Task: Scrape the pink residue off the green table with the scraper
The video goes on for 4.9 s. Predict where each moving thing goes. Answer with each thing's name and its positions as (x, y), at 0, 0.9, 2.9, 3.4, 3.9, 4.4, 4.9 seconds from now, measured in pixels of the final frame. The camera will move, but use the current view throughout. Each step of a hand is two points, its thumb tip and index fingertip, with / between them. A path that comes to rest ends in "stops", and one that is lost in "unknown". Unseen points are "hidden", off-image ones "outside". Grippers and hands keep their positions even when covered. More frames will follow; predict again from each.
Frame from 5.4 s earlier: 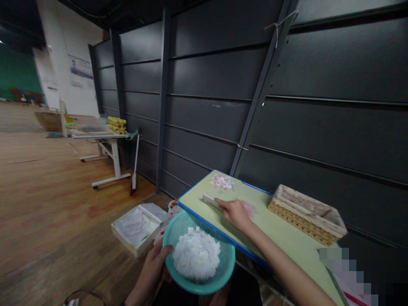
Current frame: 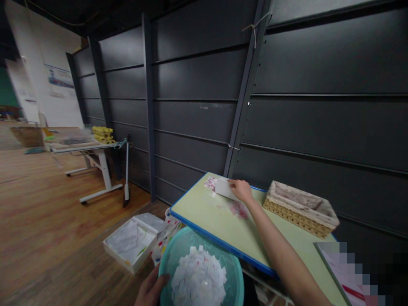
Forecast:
flat white scraper card: (225, 189) (222, 189) (216, 191) (216, 194) (222, 198) (220, 201) (217, 204)
left hand: (167, 271)/(169, 262) (168, 268)/(169, 259) (169, 268)/(172, 260) (171, 267)/(171, 259) (172, 267)/(171, 258) (171, 266)/(171, 259) (169, 263)/(169, 255)
right hand: (233, 186)/(228, 181) (229, 185)/(224, 180) (225, 188)/(218, 184) (224, 190)/(218, 186) (233, 197)/(226, 190) (233, 199)/(225, 194) (228, 203)/(222, 197)

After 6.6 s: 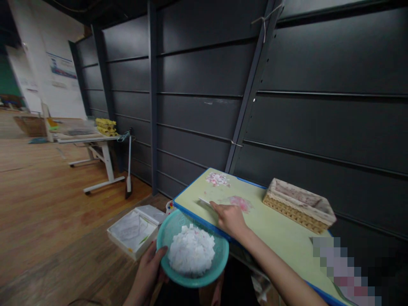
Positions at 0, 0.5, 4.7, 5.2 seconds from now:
flat white scraper card: (207, 206) (202, 213) (228, 180) (232, 183)
right hand: (222, 216)/(210, 204) (221, 225)/(208, 215) (238, 179)/(232, 175) (240, 180)/(235, 176)

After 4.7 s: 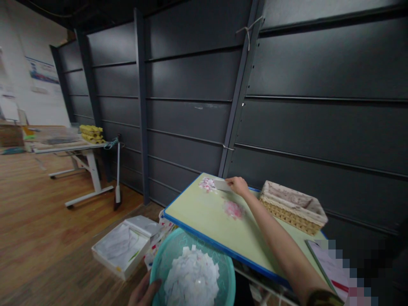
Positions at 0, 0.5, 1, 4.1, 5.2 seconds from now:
flat white scraper card: (221, 185) (226, 188) (225, 191) (215, 196) (211, 197)
right hand: (231, 184)/(226, 180) (234, 185)/(228, 181) (233, 187)/(229, 183) (222, 191)/(217, 187) (217, 193)/(214, 188)

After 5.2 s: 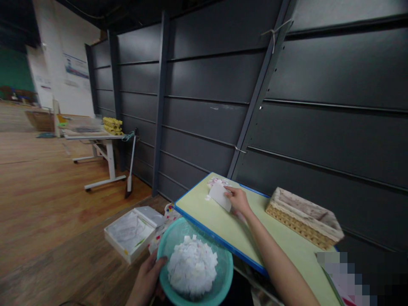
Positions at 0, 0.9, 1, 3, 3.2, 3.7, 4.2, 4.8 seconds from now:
flat white scraper card: (220, 196) (208, 221) (207, 222) (229, 187) (227, 187) (222, 190) stops
right hand: (227, 193)/(224, 187) (223, 231)/(210, 225) (223, 233)/(209, 228) (239, 188)/(233, 186) (236, 188)/(231, 188) (233, 189)/(226, 189) stops

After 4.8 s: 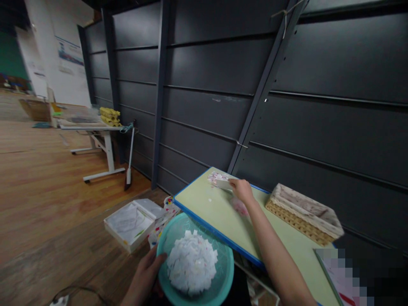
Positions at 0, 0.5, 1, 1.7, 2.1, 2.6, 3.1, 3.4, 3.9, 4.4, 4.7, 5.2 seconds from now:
flat white scraper card: (224, 184) (230, 185) (224, 185) (222, 187) (222, 187) (221, 187) (225, 188) (225, 186) (221, 187) (221, 189) (220, 191) (218, 197)
right hand: (232, 185)/(227, 182) (238, 184)/(234, 181) (235, 185)/(231, 182) (232, 186)/(227, 182) (233, 187)/(227, 183) (232, 187)/(226, 184) (235, 186)/(229, 184) (234, 186)/(230, 182) (231, 186)/(225, 184) (232, 187)/(226, 184) (230, 193)/(225, 190) (229, 202)/(224, 197)

